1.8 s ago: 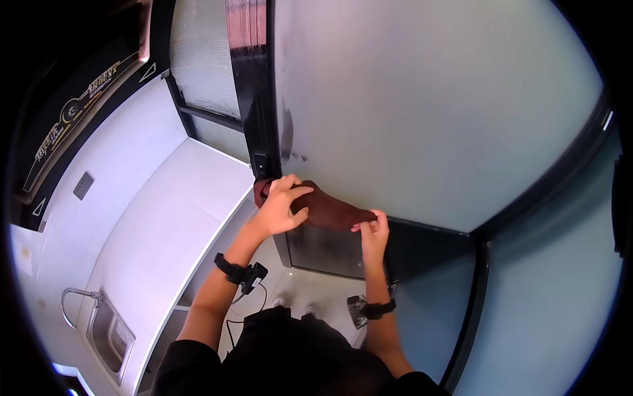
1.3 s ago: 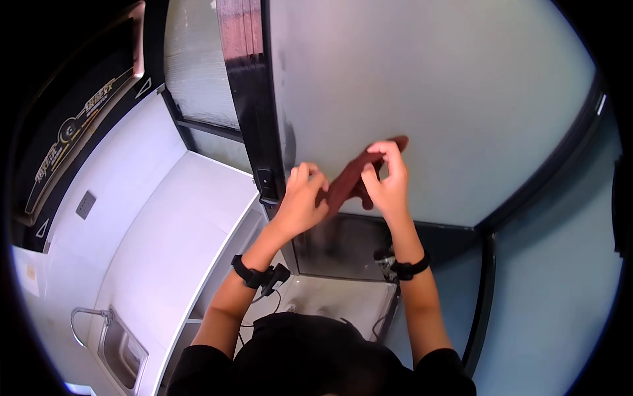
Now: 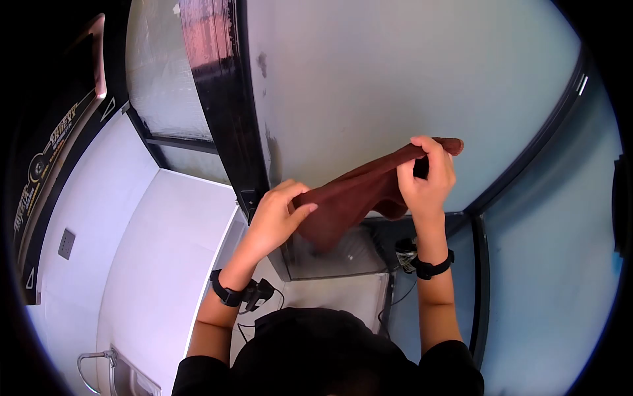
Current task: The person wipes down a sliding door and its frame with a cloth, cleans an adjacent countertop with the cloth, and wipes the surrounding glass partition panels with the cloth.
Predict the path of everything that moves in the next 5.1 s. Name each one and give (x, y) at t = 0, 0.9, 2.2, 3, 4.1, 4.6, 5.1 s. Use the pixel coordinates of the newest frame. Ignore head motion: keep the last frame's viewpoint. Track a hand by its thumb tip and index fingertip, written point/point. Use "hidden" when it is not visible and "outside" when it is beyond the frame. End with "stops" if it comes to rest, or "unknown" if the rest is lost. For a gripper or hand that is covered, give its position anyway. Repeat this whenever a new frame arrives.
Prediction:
brown cloth: (361, 193) (360, 194) (385, 235) (380, 225) (380, 42) (372, 39) (371, 31)
left hand: (314, 199)/(311, 191) (300, 167)/(295, 161) (336, 228)/(331, 208) (331, 196)/(325, 195) (354, 32)/outside (341, 29)/outside (344, 16)/outside
right hand: (410, 149)/(416, 138) (443, 167)/(448, 163) (454, 224)/(462, 217) (450, 218)/(449, 215) (422, 34)/(455, 5) (412, 43)/(428, 12) (404, 37)/(414, 10)

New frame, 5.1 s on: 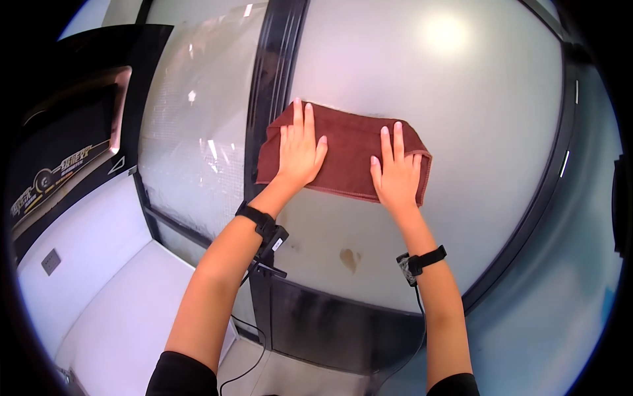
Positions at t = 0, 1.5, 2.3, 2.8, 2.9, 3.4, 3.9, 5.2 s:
brown cloth: (346, 151) (320, 211) (433, 144) (489, 191) (490, 191) (437, 206) (374, 199) (406, 253)
left hand: (324, 137)/(309, 103) (308, 208)/(302, 179) (425, 140)/(426, 111) (490, 189)/(499, 167) (488, 187)/(499, 166) (426, 202)/(446, 184) (351, 194)/(321, 173) (411, 248)/(374, 254)
right hand: (376, 155)/(385, 126) (331, 212)/(324, 188) (440, 142)/(444, 116) (496, 189)/(502, 178) (496, 192)/(498, 184) (454, 207)/(473, 192) (397, 188)/(406, 161) (423, 243)/(413, 227)

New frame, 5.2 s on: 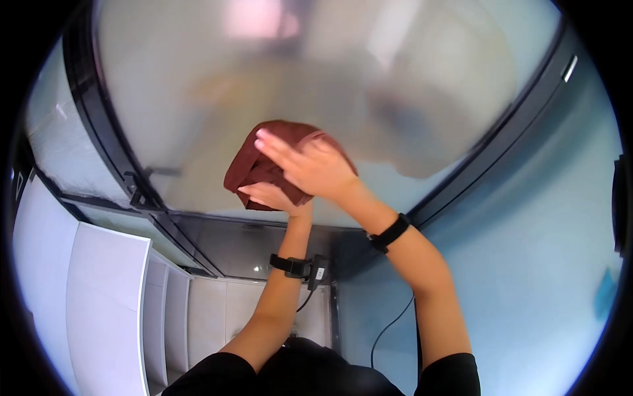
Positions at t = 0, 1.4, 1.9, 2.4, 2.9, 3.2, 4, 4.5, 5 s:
brown cloth: (281, 170) (249, 223) (245, 227) (322, 215) (373, 215) (345, 231) (410, 49) (347, 5) outside
left hand: (298, 159)/(242, 177) (229, 228)/(243, 213) (239, 235)/(243, 224) (313, 224)/(326, 203) (366, 227)/(380, 209) (332, 235)/(350, 218) (354, 43)/(396, 13) (281, 4)/outside (238, 15)/outside
right hand: (300, 154)/(272, 133) (250, 227)/(261, 203) (267, 230)/(256, 212) (323, 215)/(337, 198) (376, 219)/(402, 203) (345, 237)/(375, 219) (455, 47)/(487, 27) outside outside

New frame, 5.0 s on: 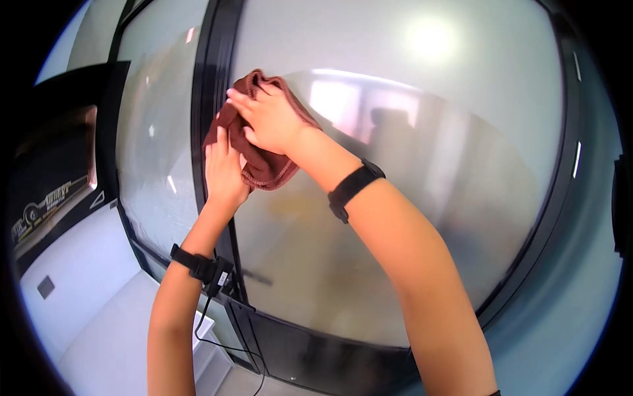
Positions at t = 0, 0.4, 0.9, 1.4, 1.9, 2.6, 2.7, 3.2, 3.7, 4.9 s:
brown cloth: (247, 141) (392, 104) (470, 181) (386, 107) (287, 25) (262, 130) (290, 125) (459, 34) (506, 98) (405, 104)
left hand: (247, 159)/(237, 133) (369, 116)/(351, 75) (433, 196)/(450, 151) (356, 97)/(331, 56) (248, 42)/(231, 18) (260, 144)/(256, 115) (288, 136)/(287, 105) (455, 30)/outside (496, 101)/(501, 73) (368, 104)/(374, 65)
right hand: (241, 126)/(230, 96) (430, 83)/(434, 44) (502, 166)/(518, 132) (416, 99)/(432, 53) (291, 8)/outside (275, 118)/(253, 96) (307, 113)/(284, 88) (480, 14)/outside (516, 98)/(529, 74) (438, 113)/(449, 74)

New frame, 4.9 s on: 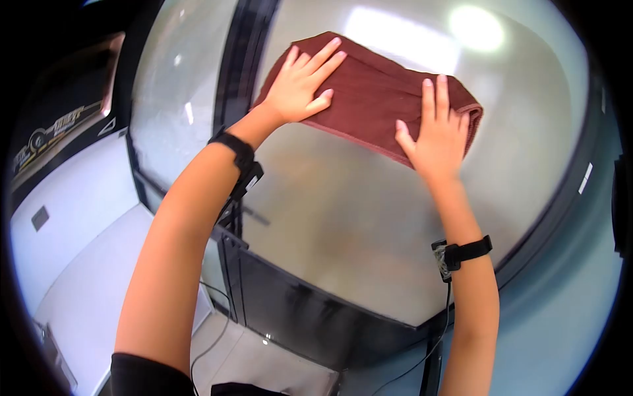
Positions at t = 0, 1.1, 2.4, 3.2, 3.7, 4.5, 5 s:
brown cloth: (371, 99) (165, 338) (119, 336) (90, 308) (120, 363) (107, 361) (129, 375)
left hand: (334, 90)/(350, 53) (108, 333)/(101, 317) (115, 338)/(101, 327) (93, 313)/(82, 305) (127, 378)/(109, 373) (101, 361)/(91, 358) (127, 380)/(116, 375)
right hand: (409, 119)/(434, 81) (216, 302)/(207, 286) (124, 326)/(112, 311) (98, 308)/(89, 295) (129, 358)/(117, 345) (101, 350)/(95, 340) (131, 367)/(123, 360)

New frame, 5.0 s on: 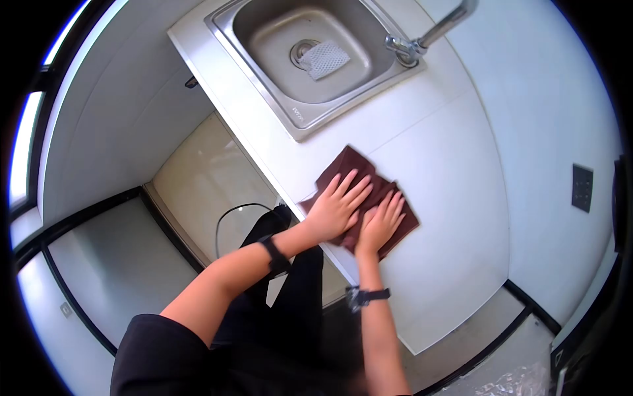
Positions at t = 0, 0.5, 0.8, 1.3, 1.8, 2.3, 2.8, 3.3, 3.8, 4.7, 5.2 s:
brown cloth: (364, 206) (282, 143) (272, 134) (370, 235) (450, 194) (439, 210) (397, 277) (466, 279) (463, 290) (405, 289) (377, 367)
left hand: (356, 211)/(370, 183) (262, 133)/(263, 101) (247, 122)/(251, 92) (350, 235)/(369, 215) (458, 184)/(476, 166) (446, 198)/(467, 183) (384, 278)/(404, 266) (471, 275)/(485, 271) (468, 286)/(481, 286) (401, 282)/(417, 285) (378, 360)/(384, 368)
right hand: (375, 205)/(390, 190) (274, 170)/(294, 134) (273, 162)/(280, 128) (374, 245)/(397, 230) (462, 188)/(483, 185) (453, 209)/(470, 205) (391, 285)/(408, 278) (473, 280)/(483, 278) (468, 294)/(478, 297) (408, 295)/(418, 296) (372, 369)/(381, 373)

